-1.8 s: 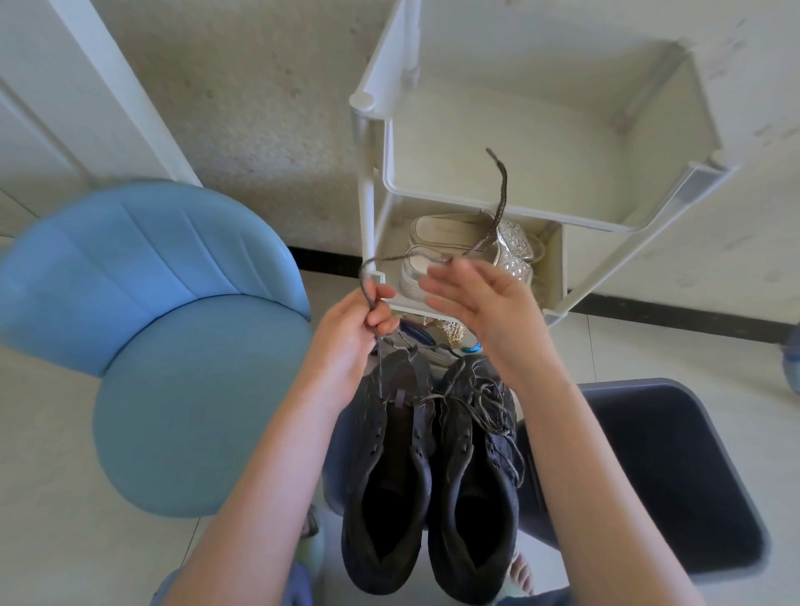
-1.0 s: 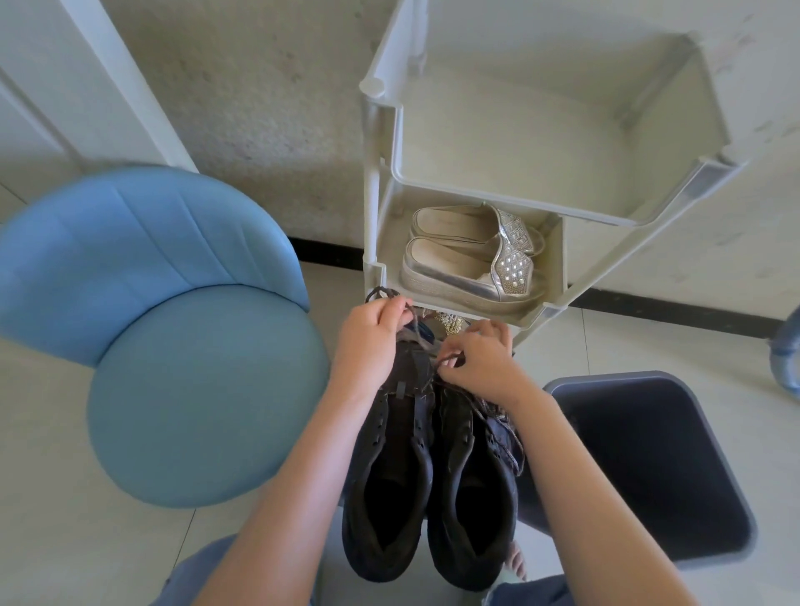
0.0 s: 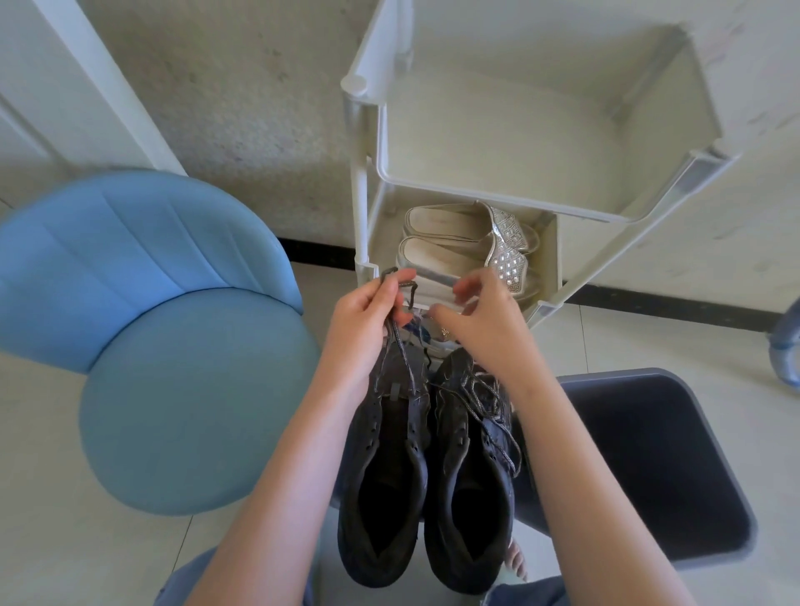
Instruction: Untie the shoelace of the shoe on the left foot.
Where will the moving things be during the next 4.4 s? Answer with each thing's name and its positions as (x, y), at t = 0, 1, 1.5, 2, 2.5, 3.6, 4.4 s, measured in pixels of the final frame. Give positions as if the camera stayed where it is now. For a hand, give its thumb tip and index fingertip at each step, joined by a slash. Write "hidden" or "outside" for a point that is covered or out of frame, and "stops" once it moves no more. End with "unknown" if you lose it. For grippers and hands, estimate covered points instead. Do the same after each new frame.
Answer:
dark grey shoelace: (402, 319) (396, 362) (396, 363) (376, 293) (378, 386) (365, 363) (399, 323)
left hand: (397, 279)/(420, 273) (360, 394)/(364, 410) (341, 416)/(344, 429) (320, 307)/(342, 320) (367, 381)/(362, 383) (344, 354)/(337, 367) (367, 267)/(397, 277)
right hand: (427, 311)/(438, 301) (470, 266)/(456, 284) (457, 260)/(427, 269) (469, 285)/(441, 306) (393, 389)/(393, 356) (385, 392)/(388, 363) (392, 294)/(398, 277)

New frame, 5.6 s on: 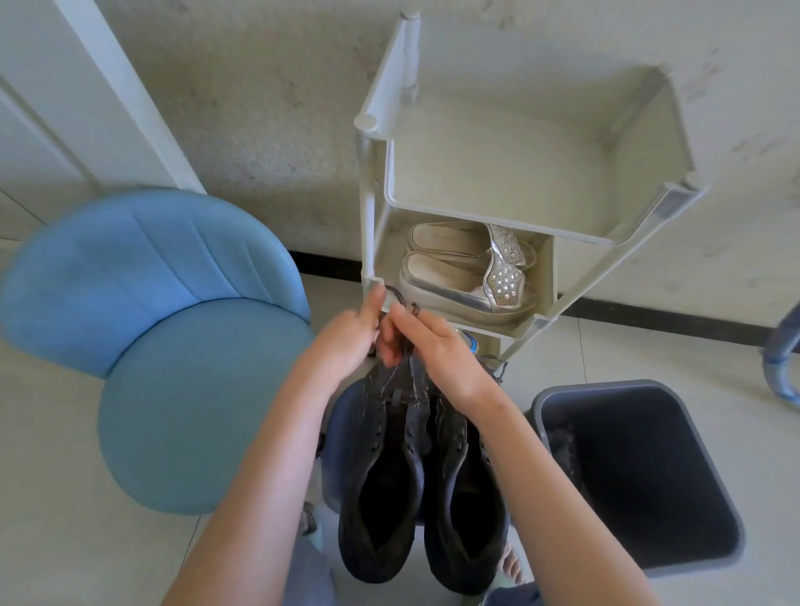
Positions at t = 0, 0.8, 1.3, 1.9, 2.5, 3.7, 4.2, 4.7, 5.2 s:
dark grey shoelace: (402, 319) (405, 374) (387, 359) (377, 377) (393, 386) (381, 393) (402, 399) (402, 402) (392, 387)
left hand: (390, 287)/(403, 329) (357, 388)/(398, 359) (378, 293)/(397, 300) (385, 280)/(414, 280) (407, 296)/(424, 318) (369, 372)/(371, 379) (372, 380)/(373, 398) (367, 389)/(364, 396) (375, 388)/(361, 395)
right hand: (391, 306)/(387, 344) (429, 283)/(420, 309) (382, 376)/(396, 397) (384, 412)/(389, 435) (421, 289)/(388, 301) (404, 390)/(408, 390) (444, 337)/(442, 338) (440, 334)/(438, 359) (405, 409)/(422, 397)

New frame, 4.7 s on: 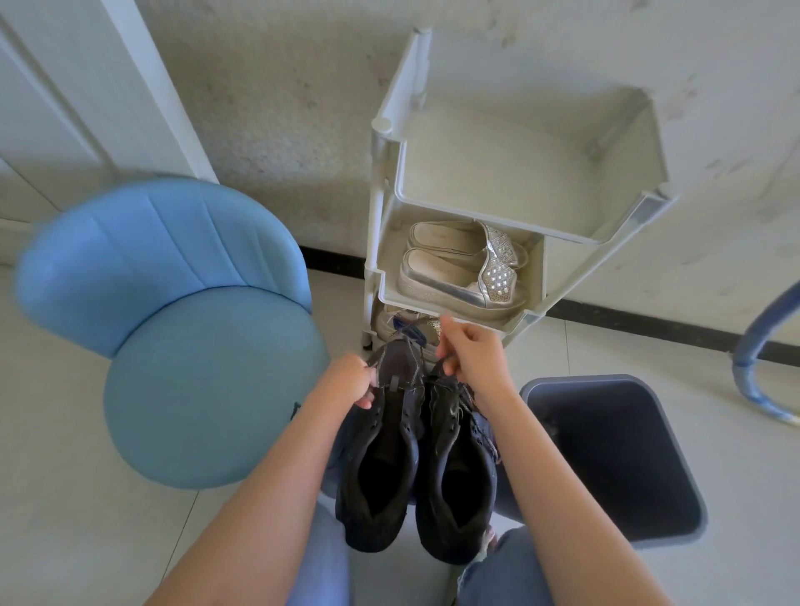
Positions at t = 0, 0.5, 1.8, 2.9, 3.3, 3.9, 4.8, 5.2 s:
dark grey shoelace: (400, 385) (390, 373) (394, 384) (392, 391) (421, 377) (377, 386) (376, 386) (373, 349)
left hand: (367, 373)/(363, 380) (374, 374)/(360, 380) (334, 322)/(337, 345) (405, 356)/(410, 363) (383, 395)/(358, 392) (360, 397)/(359, 393) (362, 381)/(363, 384) (356, 334)/(364, 338)
right hand: (438, 322)/(435, 345) (402, 394)/(417, 383) (418, 357)/(425, 374) (429, 310)/(410, 310) (469, 302)/(464, 303) (390, 391)/(382, 394) (387, 384)/(382, 378) (371, 356)/(370, 363)

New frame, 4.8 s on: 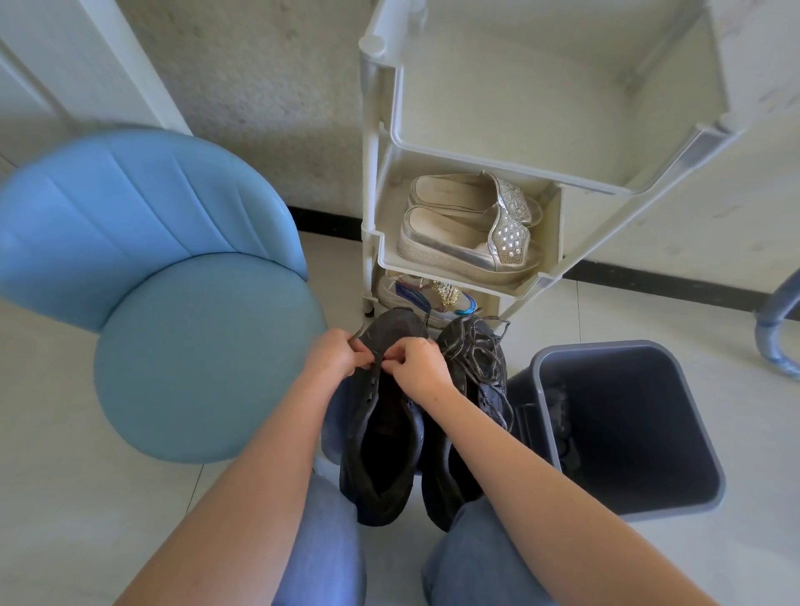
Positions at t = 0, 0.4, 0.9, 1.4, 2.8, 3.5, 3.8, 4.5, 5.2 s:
dark grey shoelace: (378, 359) (373, 320) (368, 342) (397, 357) (380, 329) (397, 344) (403, 360) stops
left hand: (363, 353)/(363, 357) (353, 305)/(363, 308) (340, 280)/(352, 289) (379, 366)/(362, 361) (399, 286)/(409, 303) (400, 355)/(406, 358) (407, 377)/(408, 387) (412, 378)/(408, 384) (415, 372)/(410, 376)
right hand: (389, 356)/(384, 350) (371, 328)/(370, 335) (429, 281)/(421, 286) (424, 286)/(423, 292) (375, 351)/(378, 347) (410, 391)/(425, 386) (428, 391)/(419, 382) stops

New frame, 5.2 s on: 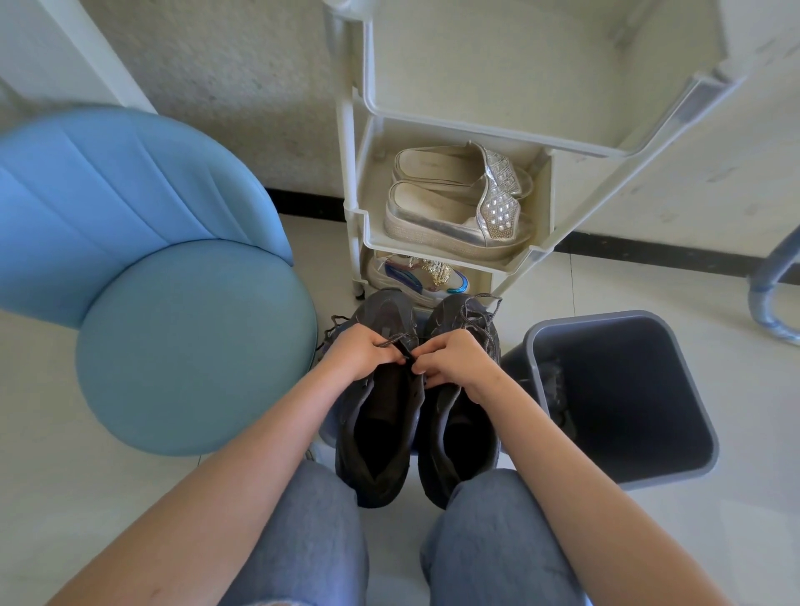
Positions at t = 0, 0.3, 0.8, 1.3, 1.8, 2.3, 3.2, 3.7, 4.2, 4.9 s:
dark grey shoelace: (395, 341) (395, 341) (403, 340) (391, 348) (394, 348) (385, 348) (389, 346) (370, 342) (361, 350) (367, 348)
left hand: (407, 353)/(401, 358) (405, 357)/(398, 359) (403, 347)/(400, 360) (384, 382)/(346, 383) (371, 379)/(342, 384) (355, 345)/(346, 365) (378, 384)/(360, 368) (385, 386)/(359, 378) (380, 386)/(360, 373) (379, 391)/(348, 381)
right hand: (418, 370)/(411, 360) (415, 369)/(410, 361) (416, 348)/(414, 349) (414, 341)/(425, 345) (511, 243)/(503, 260) (419, 361)/(419, 352) (454, 284)/(454, 279) (383, 339)/(380, 344) (363, 354)/(373, 356) (376, 351)/(376, 356)

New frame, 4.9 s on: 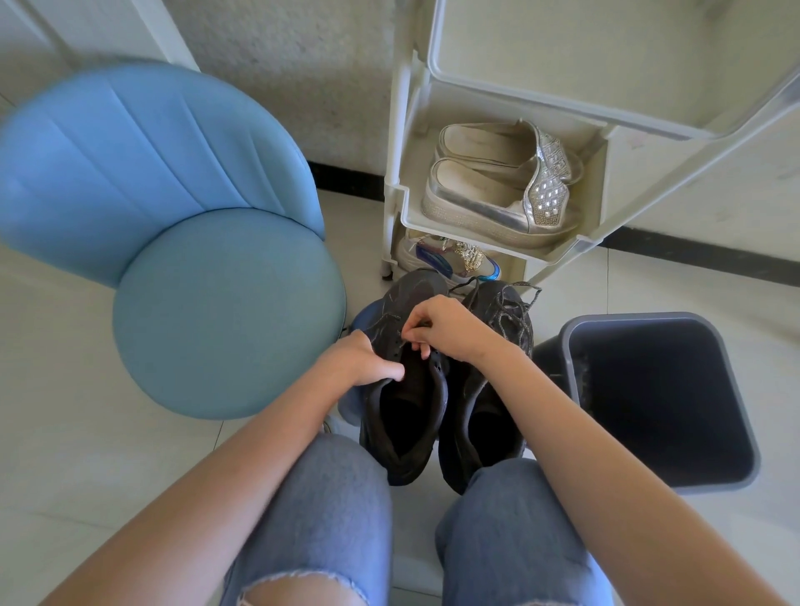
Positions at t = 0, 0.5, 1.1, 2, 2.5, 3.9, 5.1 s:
dark grey shoelace: (398, 329) (393, 327) (392, 329) (391, 328) (395, 327) (413, 332) (402, 336)
left hand: (408, 373)/(375, 361) (402, 370)/(375, 348) (402, 367)/(380, 348) (397, 366)/(378, 354) (404, 376)/(384, 351) (407, 370)/(388, 354) (409, 380)/(400, 339)
right hand: (407, 332)/(406, 338) (402, 335)/(396, 342) (397, 343)/(397, 338) (391, 330)/(394, 331) (403, 335)/(398, 338) (446, 289)/(443, 293) (415, 366)/(416, 360)

